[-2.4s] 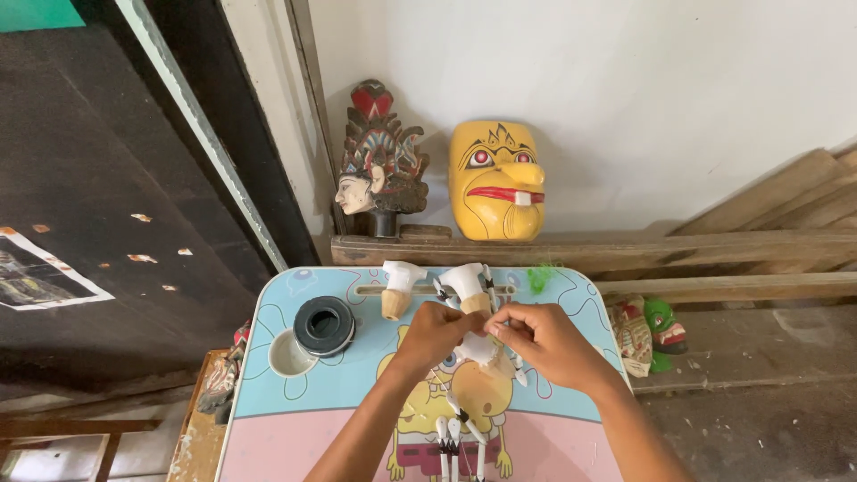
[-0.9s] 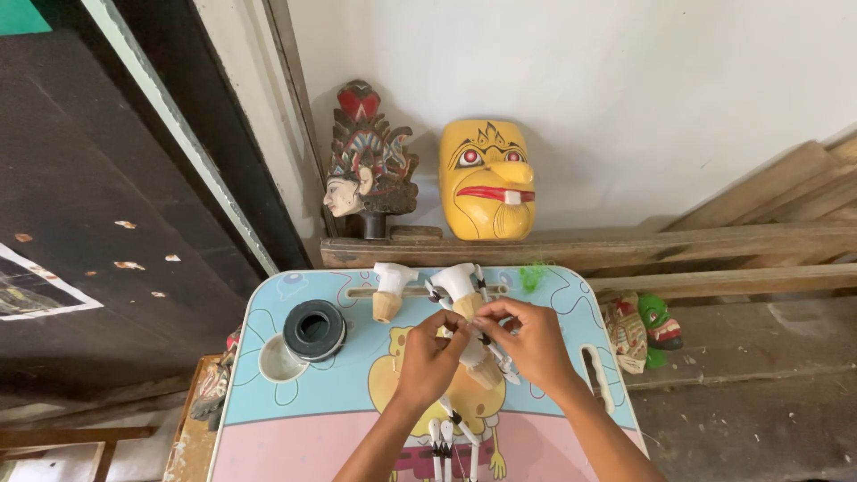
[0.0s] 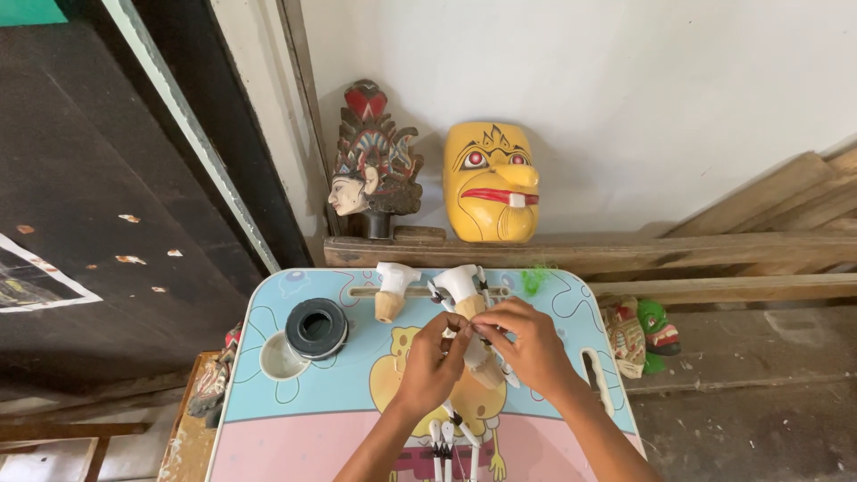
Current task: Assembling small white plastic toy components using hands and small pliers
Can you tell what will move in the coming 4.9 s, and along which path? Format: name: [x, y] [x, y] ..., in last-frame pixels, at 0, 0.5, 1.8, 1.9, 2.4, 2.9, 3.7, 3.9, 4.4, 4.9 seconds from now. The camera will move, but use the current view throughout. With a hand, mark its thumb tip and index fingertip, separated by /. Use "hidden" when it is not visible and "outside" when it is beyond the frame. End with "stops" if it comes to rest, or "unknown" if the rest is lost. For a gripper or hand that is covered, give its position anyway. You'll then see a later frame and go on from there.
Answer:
left hand: [467, 328]/[469, 340] [466, 326]/[466, 327] [465, 333]/[465, 328] [463, 330]/[465, 328] [450, 319]/[451, 322] [434, 311]/[440, 316] [437, 313]/[444, 321] [430, 314]/[438, 319] stops
right hand: [476, 328]/[472, 321] [476, 327]/[470, 320] [476, 324]/[471, 328] [476, 324]/[471, 328] [477, 325]/[475, 330] [480, 328]/[478, 333] [476, 330]/[480, 338] [469, 333]/[478, 342] [471, 338]/[468, 345] [478, 337]/[471, 346]

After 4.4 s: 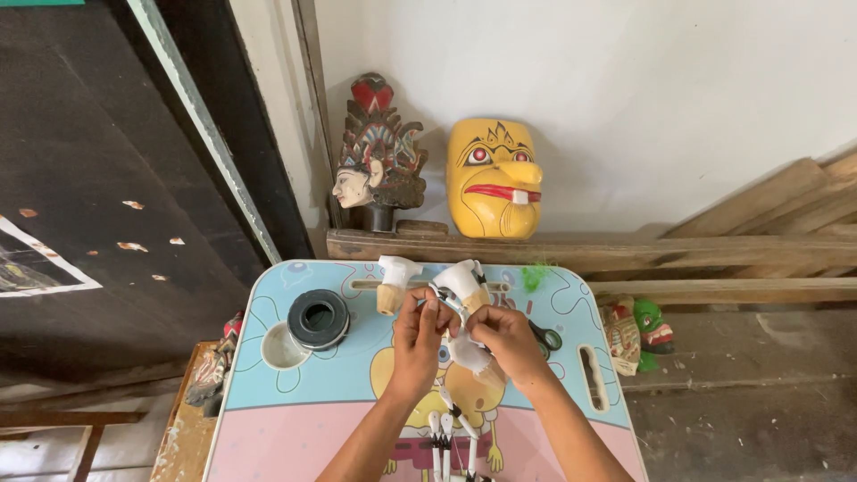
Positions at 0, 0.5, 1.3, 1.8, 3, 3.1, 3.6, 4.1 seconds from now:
white and wood puppet torso with jointed arms: [470, 356] [474, 358] [479, 357] [486, 361] [484, 364] [484, 364] [486, 370] [485, 376]
left hand: [432, 302]/[437, 309] [435, 299]/[439, 310] [445, 306]/[453, 306] [481, 333]/[474, 319] [492, 338]/[488, 333] [494, 341]/[488, 333] [490, 340]/[489, 336] [482, 327]/[484, 337]
right hand: [472, 330]/[469, 337] [479, 330]/[472, 338] [484, 330]/[483, 331] [497, 323]/[493, 329] [496, 329]/[492, 333] stops

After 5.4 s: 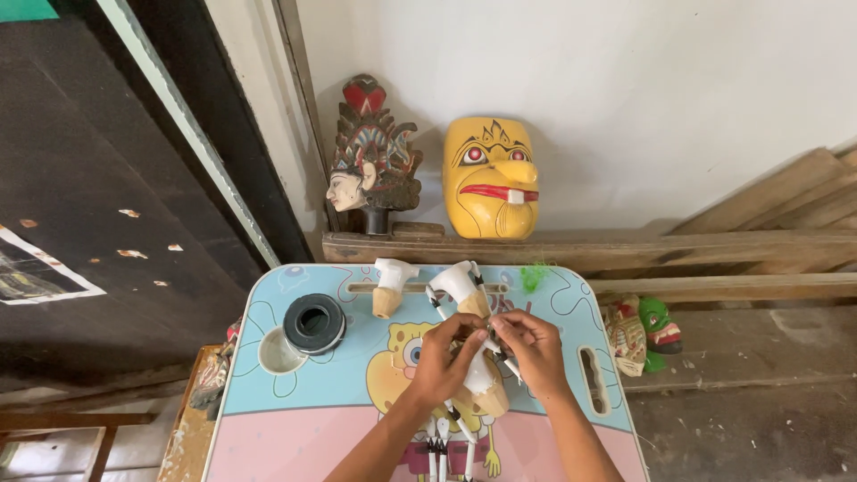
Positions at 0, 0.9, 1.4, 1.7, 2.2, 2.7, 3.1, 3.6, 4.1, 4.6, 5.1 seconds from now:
small black-handled scissors: [542, 342] [542, 342] [542, 342] [542, 342] [542, 342] [536, 334] [540, 326] [535, 343] [530, 373] [522, 374] [519, 376]
left hand: [485, 333]/[487, 329] [485, 337]/[485, 335] [490, 350]/[490, 341] stops
right hand: [495, 325]/[489, 321] [520, 314]/[522, 304] [514, 316]/[512, 312] [535, 311]/[530, 306] [529, 311]/[518, 305] [543, 352]/[543, 319] [549, 338]/[542, 308] [546, 360]/[538, 316] [550, 393]/[518, 358] [533, 392]/[511, 358] [529, 396]/[508, 357]

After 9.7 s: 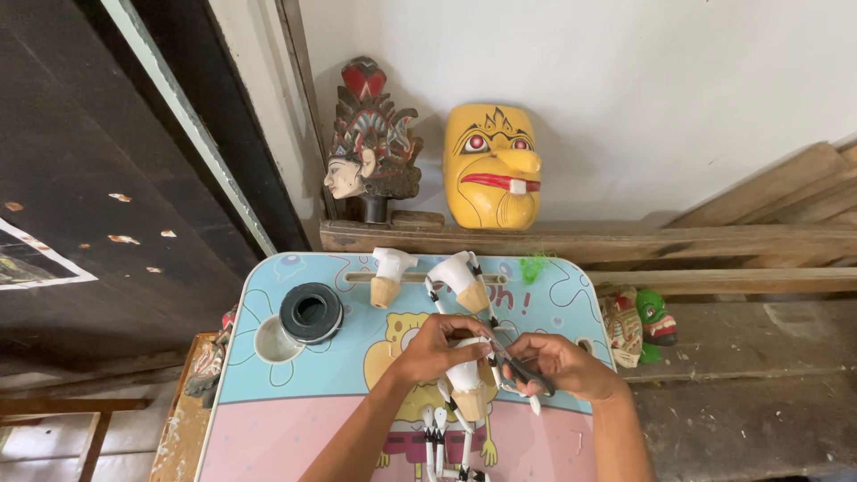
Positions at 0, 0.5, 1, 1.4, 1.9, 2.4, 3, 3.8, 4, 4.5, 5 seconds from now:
small black-handled scissors: [517, 364] [516, 365] [539, 343] [547, 313] [544, 323] stops
left hand: [491, 348]/[495, 342] [491, 348]/[495, 343] [491, 348]/[494, 342] [489, 351]/[496, 318] [487, 355]/[487, 331] [492, 349]/[489, 324] [392, 304]/[419, 314] [386, 300]/[414, 307] [395, 301]/[420, 313] [441, 318]/[441, 322] [369, 345]/[368, 338]
right hand: [523, 385]/[506, 364] [527, 385]/[504, 363] [539, 359]/[527, 323] [547, 329]/[548, 310] [549, 335]/[536, 320] [490, 359]/[489, 316] [494, 355]/[490, 338] [474, 388]/[482, 343] [477, 379]/[491, 338] [485, 341]/[485, 331] [486, 332]/[482, 331]

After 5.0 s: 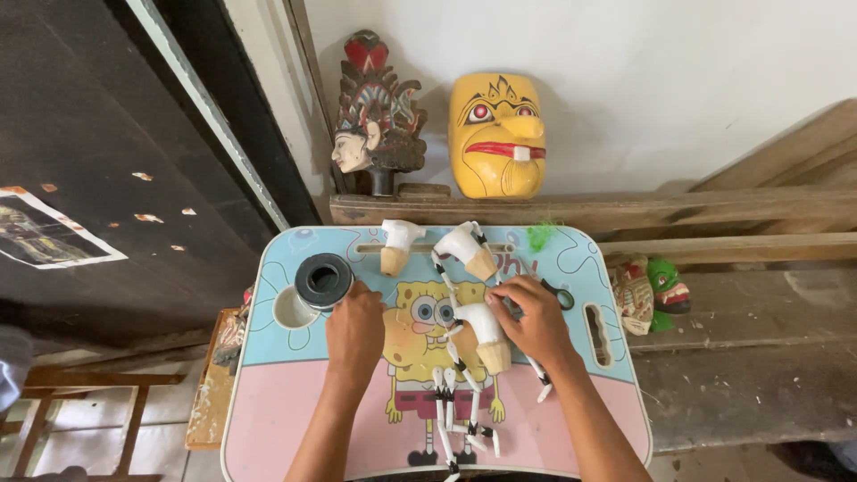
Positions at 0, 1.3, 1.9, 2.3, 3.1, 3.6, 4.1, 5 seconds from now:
black thread spool: [324, 281] [350, 296] [352, 294] [343, 287] [337, 270] stops
left hand: [379, 313]/[377, 307] [443, 304]/[453, 307] [433, 296]/[436, 298] [422, 287]/[417, 290] [407, 278]/[409, 280] stops
right hand: [489, 296]/[485, 295] [470, 301]/[464, 295] [488, 288]/[484, 290] [491, 286]/[491, 286] [509, 274]/[512, 274] [515, 272]/[513, 270] [518, 271]/[519, 269] [522, 269]/[522, 266]

